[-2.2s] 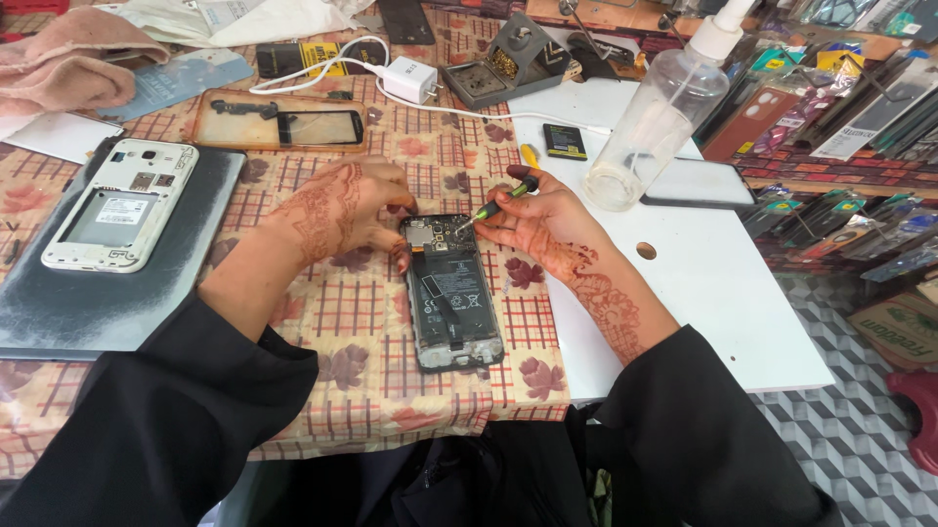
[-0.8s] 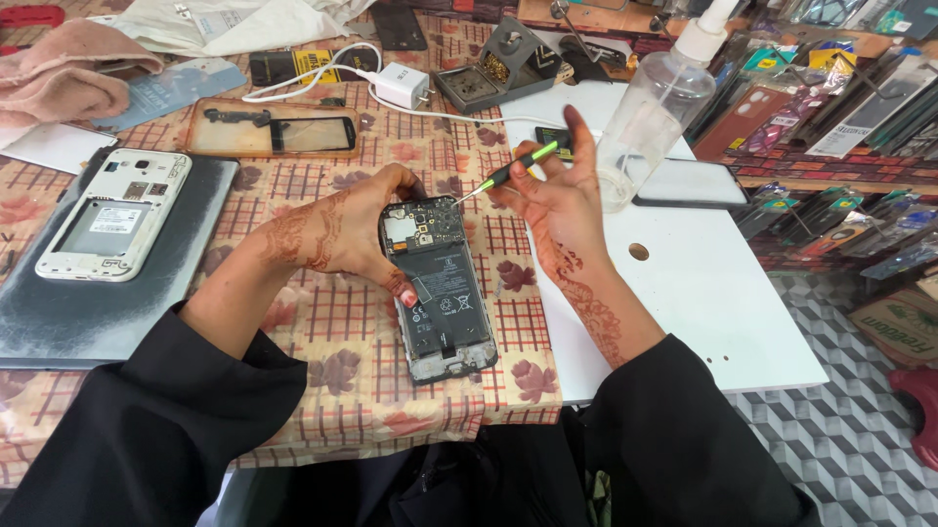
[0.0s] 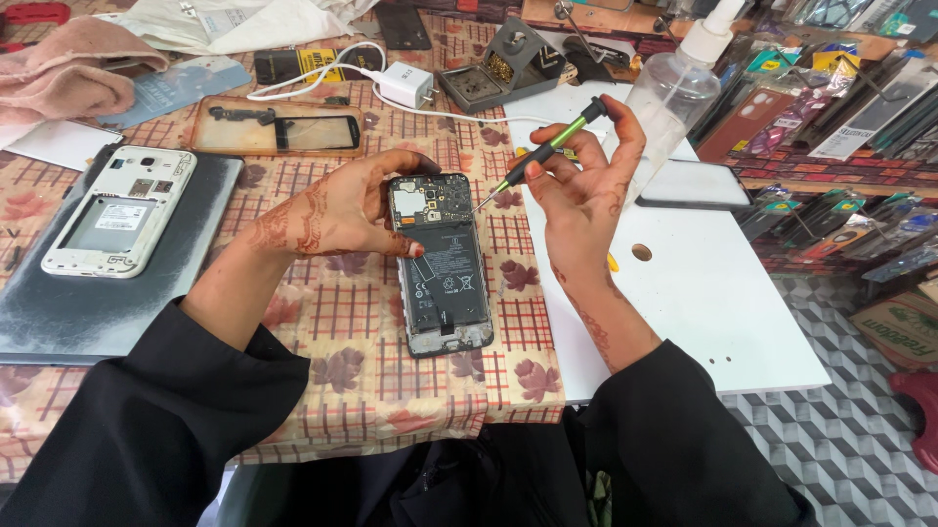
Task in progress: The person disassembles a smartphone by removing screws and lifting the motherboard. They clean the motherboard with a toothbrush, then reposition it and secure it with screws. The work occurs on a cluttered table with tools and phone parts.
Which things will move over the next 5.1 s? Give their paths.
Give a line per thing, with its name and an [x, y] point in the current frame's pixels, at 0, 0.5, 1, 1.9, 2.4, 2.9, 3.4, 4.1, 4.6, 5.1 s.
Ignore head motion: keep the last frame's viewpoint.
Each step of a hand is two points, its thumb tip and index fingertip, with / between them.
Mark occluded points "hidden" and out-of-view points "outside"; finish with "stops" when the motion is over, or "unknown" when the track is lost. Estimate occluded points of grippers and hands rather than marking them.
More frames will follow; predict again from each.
opened black smartphone with exposed battery: [441, 266] [441, 266] [440, 264] [444, 262] [443, 263] [442, 263] [443, 265] [440, 276] [437, 281] [436, 288]
green and black precision screwdriver: [544, 152] [539, 154] [547, 155] [550, 155] [550, 156] [550, 157] [530, 176] [485, 188] stops
left hand: [414, 253]/[443, 179] [413, 255]/[443, 177] [427, 228]/[441, 154] [431, 227]/[444, 148] [431, 227]/[444, 149] [431, 227]/[442, 149] [429, 227]/[441, 154] [428, 259]/[424, 215] [426, 263]/[428, 212] [423, 269]/[430, 214]
right hand: [533, 171]/[605, 101] [524, 172]/[601, 110] [535, 172]/[618, 106] [539, 170]/[621, 109] [540, 170]/[619, 108] [539, 171]/[619, 112] [514, 195]/[586, 139] [483, 202]/[512, 152] [472, 214]/[517, 164] [482, 205]/[516, 152]

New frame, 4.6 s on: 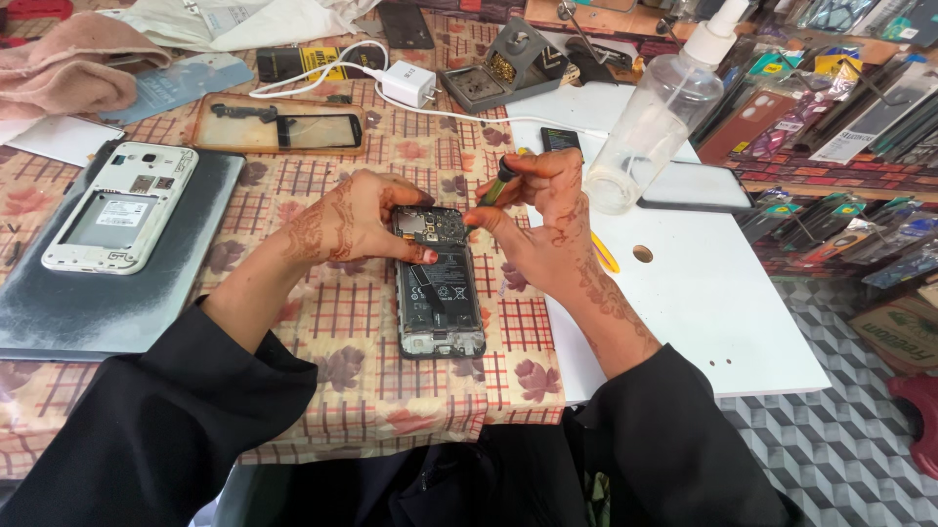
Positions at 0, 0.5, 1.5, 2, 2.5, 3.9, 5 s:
green and black precision screwdriver: [490, 195] [488, 196] [483, 195] [483, 196] [491, 195] [476, 196] [546, 150]
left hand: [426, 263]/[429, 211] [424, 268]/[430, 213] [426, 269]/[436, 215] [429, 269]/[437, 214] [420, 273]/[438, 216] [445, 263]/[453, 233] [431, 264]/[462, 235]
right hand: [473, 215]/[518, 164] [484, 206]/[518, 152] [480, 213]/[505, 154] [473, 215]/[505, 159] [488, 208]/[518, 159] [477, 216]/[497, 156] [549, 159]/[613, 113]

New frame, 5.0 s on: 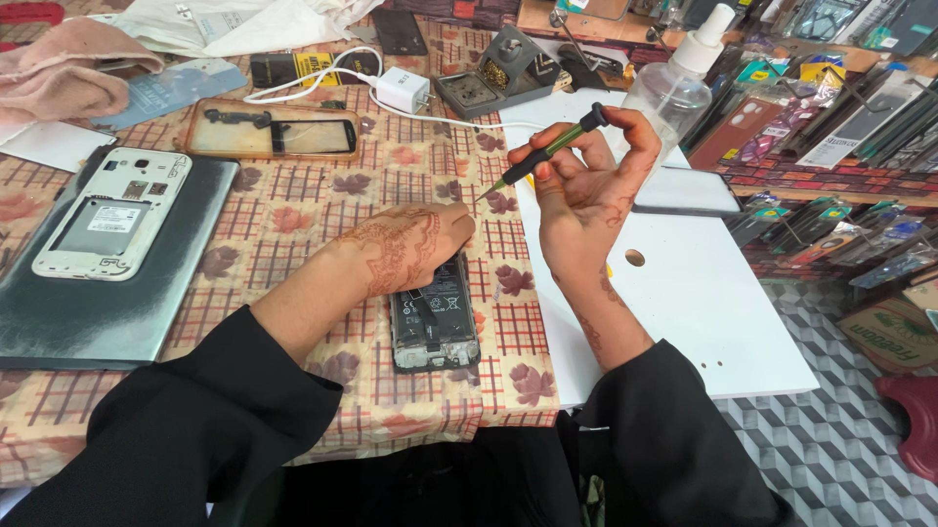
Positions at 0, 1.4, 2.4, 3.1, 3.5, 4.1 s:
green and black precision screwdriver: [539, 155] [470, 215] [453, 207] stops
left hand: [425, 268]/[456, 240] [384, 237]/[382, 212] [399, 299]/[391, 232] stops
right hand: [542, 164]/[605, 118] [474, 224]/[508, 163] [455, 220]/[504, 168] [451, 221]/[500, 165] [453, 218]/[502, 162] [450, 226]/[497, 170]

